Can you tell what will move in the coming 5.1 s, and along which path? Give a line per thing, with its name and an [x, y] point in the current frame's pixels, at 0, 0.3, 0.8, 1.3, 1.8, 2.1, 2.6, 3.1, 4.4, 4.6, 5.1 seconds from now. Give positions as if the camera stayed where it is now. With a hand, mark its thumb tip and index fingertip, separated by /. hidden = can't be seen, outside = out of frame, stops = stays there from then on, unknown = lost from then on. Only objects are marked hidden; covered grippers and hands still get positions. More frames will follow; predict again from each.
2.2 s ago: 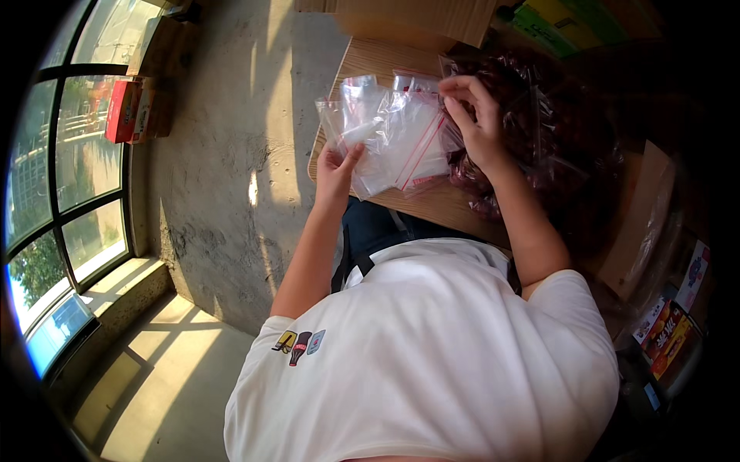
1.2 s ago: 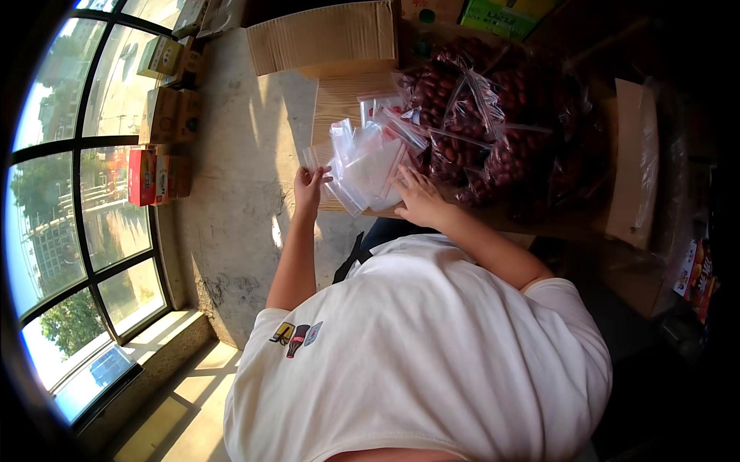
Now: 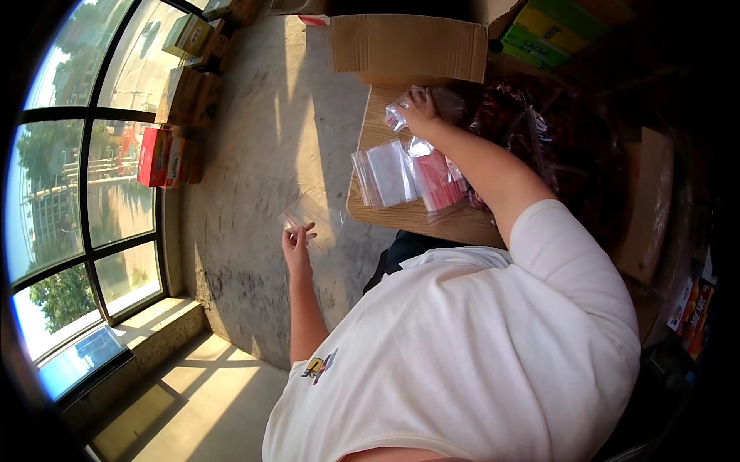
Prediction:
clear zip bag with red seal: [310, 222] [304, 221] [344, 186] [410, 182] [445, 210] [489, 215] [592, 233] [586, 235] [596, 203] [607, 202] [688, 236]
left hand: [301, 227]/[300, 232] [302, 221]/[301, 223] [345, 192]/[335, 192] [392, 195]/[387, 173] [427, 205]/[437, 186] [462, 208]/[479, 193] [556, 200]/[554, 198] [577, 228]/[585, 222] [583, 183]/[592, 177] [597, 179]/[603, 165] [689, 213]/[695, 203]
right hand: [404, 126]/[397, 105] [399, 147]/[392, 121] [385, 181]/[381, 145] [426, 185]/[434, 179] [457, 207]/[459, 200] [500, 211]/[508, 207] [619, 261]/[630, 237] [655, 193]/[659, 185] [619, 226]/[618, 205] [617, 227]/[617, 205] unknown

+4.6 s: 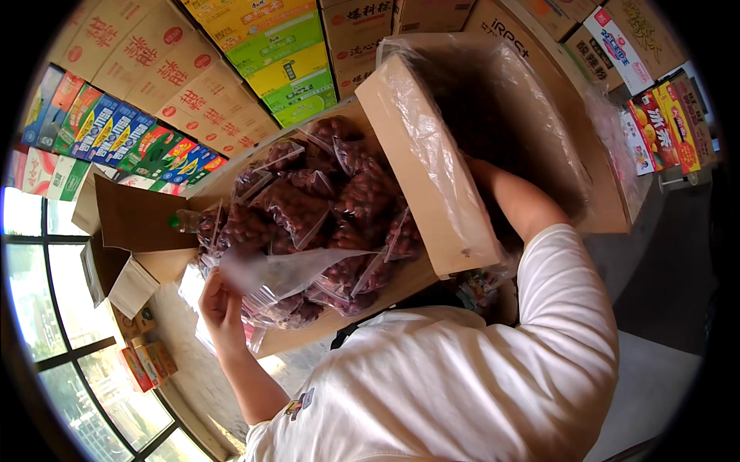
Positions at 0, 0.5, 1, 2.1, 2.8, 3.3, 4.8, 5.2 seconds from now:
clear zip bag with red seal: [295, 273] [478, 162] [481, 161] [476, 159] [476, 158] [478, 149] [463, 140] [467, 140]
left hand: [235, 289]/[230, 273] [392, 165]/[394, 131] [462, 149]/[471, 142] [456, 150]/[460, 149] [457, 150]/[458, 148] [459, 148]/[462, 136] [458, 150]/[452, 134] [453, 148]/[451, 133]

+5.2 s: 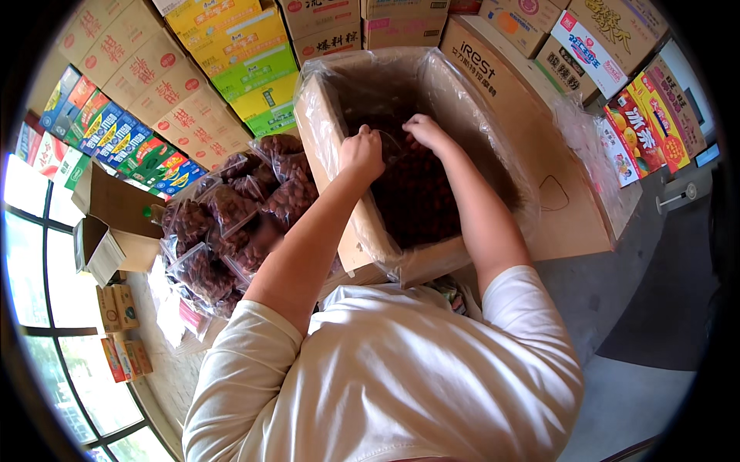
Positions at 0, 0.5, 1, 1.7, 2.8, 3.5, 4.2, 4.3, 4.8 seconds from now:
right hand: [403, 125]/[404, 128] [399, 202]/[407, 177] [398, 221]/[400, 214] [398, 241]/[399, 233] [391, 138]/[387, 137] [383, 121]/[371, 140] [406, 143]/[409, 143] [400, 168]/[394, 164] [383, 202]/[384, 192]

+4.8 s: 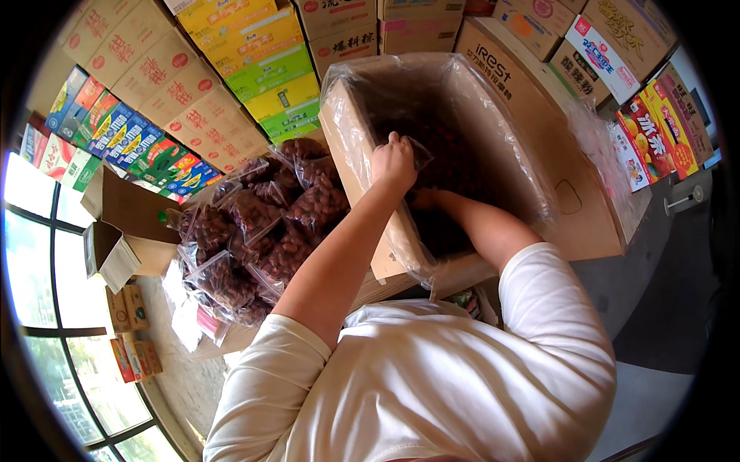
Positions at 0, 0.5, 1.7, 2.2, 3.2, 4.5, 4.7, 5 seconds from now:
right hand: [403, 207]/[403, 196] [401, 223]/[394, 208] [408, 238]/[411, 236] [416, 247]/[418, 248] [409, 144]/[403, 147] [393, 214]/[392, 200] [392, 213]/[390, 199] [400, 212]/[397, 204]

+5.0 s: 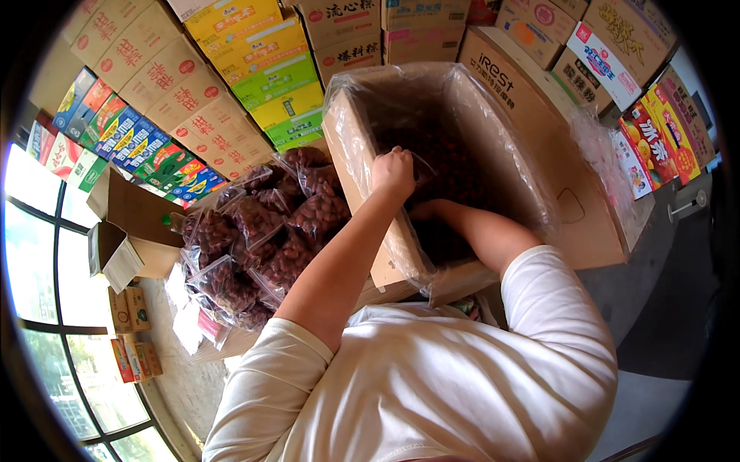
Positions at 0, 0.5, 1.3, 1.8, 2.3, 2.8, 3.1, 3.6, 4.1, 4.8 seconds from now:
handful of red dates: hidden hidden hidden hidden [438, 189] [423, 166] [415, 162] hidden hidden hidden
right hand: [402, 222]/[399, 214] [398, 229]/[396, 218] [403, 241]/[406, 242] [420, 257]/[416, 256] [428, 203]/[414, 198] [406, 156]/[403, 153] [406, 132]/[392, 152] [407, 138]/[405, 162] [413, 188]/[411, 184] [393, 224]/[389, 214]

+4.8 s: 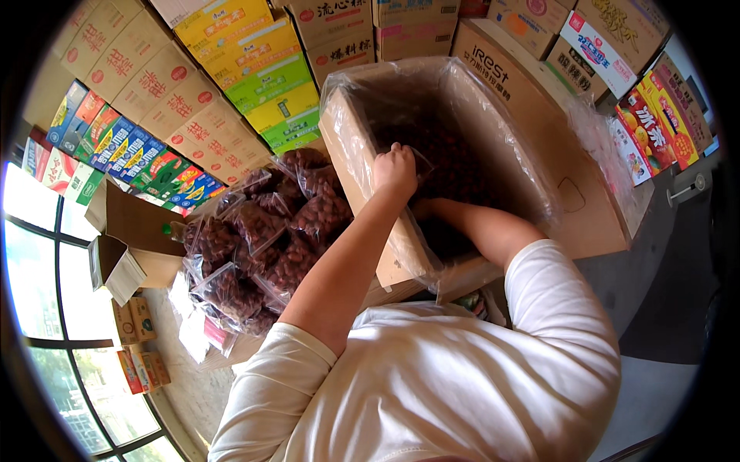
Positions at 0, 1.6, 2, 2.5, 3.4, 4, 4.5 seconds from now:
handful of red dates: hidden [437, 179] [427, 161] hidden hidden hidden hidden
right hand: [397, 221]/[392, 211] [428, 192]/[420, 188] [411, 148]/[405, 150] [418, 133]/[418, 150] [400, 223]/[394, 209] [398, 229]/[386, 208] [398, 236]/[386, 215]

